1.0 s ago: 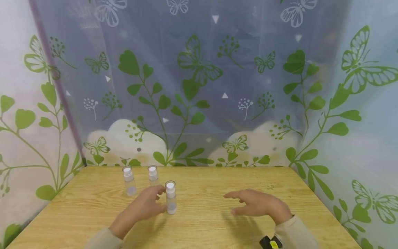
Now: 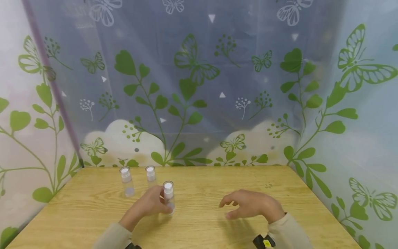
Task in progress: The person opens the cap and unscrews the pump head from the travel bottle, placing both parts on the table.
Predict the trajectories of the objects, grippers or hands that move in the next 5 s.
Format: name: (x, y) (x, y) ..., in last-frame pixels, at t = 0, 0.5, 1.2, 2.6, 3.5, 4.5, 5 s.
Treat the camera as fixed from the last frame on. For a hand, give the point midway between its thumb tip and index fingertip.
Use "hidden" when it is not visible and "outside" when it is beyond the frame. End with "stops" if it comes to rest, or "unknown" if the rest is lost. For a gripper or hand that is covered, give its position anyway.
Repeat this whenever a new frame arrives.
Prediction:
clear travel bottle: (170, 203) (170, 203) (171, 207) (177, 212) (180, 216) (182, 221) (181, 221)
clear plastic cap: (168, 186) (168, 186) (174, 189) (193, 200) (199, 205) (201, 212) (200, 211)
white pump head: (169, 191) (168, 191) (173, 193) (188, 204) (194, 209) (197, 214) (196, 214)
left hand: (173, 200) (174, 201) (175, 206) (182, 214) (186, 216) (188, 220) (188, 220)
right hand: (221, 207) (216, 206) (216, 206) (213, 202) (207, 199) (201, 205) (200, 205)

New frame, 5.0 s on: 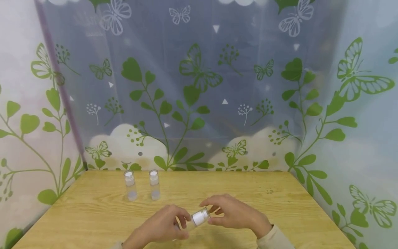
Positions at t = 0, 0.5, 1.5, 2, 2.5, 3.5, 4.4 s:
clear travel bottle: (184, 224) (184, 225) (185, 227) (185, 228) (187, 232) (187, 234) (186, 236)
clear plastic cap: (203, 215) (202, 216) (205, 219) (205, 220) (207, 225) stops
white pump head: (198, 218) (198, 218) (200, 221) (200, 222) (202, 227) stops
left hand: (191, 224) (189, 224) (191, 225) (192, 228) (193, 232) (192, 235) (192, 235)
right hand: (203, 209) (201, 209) (201, 210) (201, 214) (200, 223) stops

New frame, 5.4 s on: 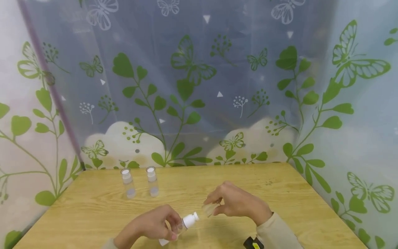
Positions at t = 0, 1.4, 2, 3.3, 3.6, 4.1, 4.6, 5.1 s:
clear plastic cap: (210, 210) (221, 196) (228, 191) (238, 178) (240, 179) (246, 179) (249, 180) (251, 181)
right hand: (208, 206) (215, 196) (225, 193) (235, 179) (237, 180) (242, 180) (246, 180) (246, 181)

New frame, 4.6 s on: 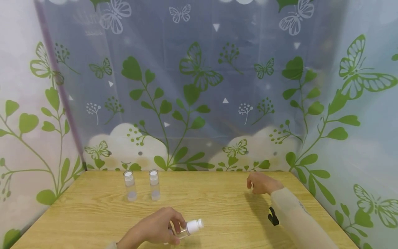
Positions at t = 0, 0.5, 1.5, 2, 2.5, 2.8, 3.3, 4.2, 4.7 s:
right hand: (248, 187) (249, 188) (249, 188) (237, 180) (221, 187) (216, 190) (207, 200) (200, 213) (199, 215)

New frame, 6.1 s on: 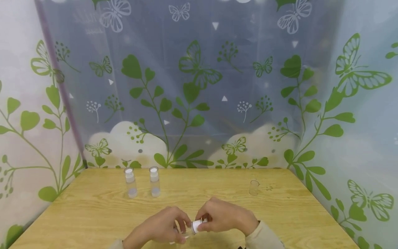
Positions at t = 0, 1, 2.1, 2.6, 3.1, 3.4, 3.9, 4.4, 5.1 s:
right hand: (196, 221) (194, 218) (194, 216) (196, 219) (196, 218) (193, 212) (194, 213) (195, 217) (195, 218)

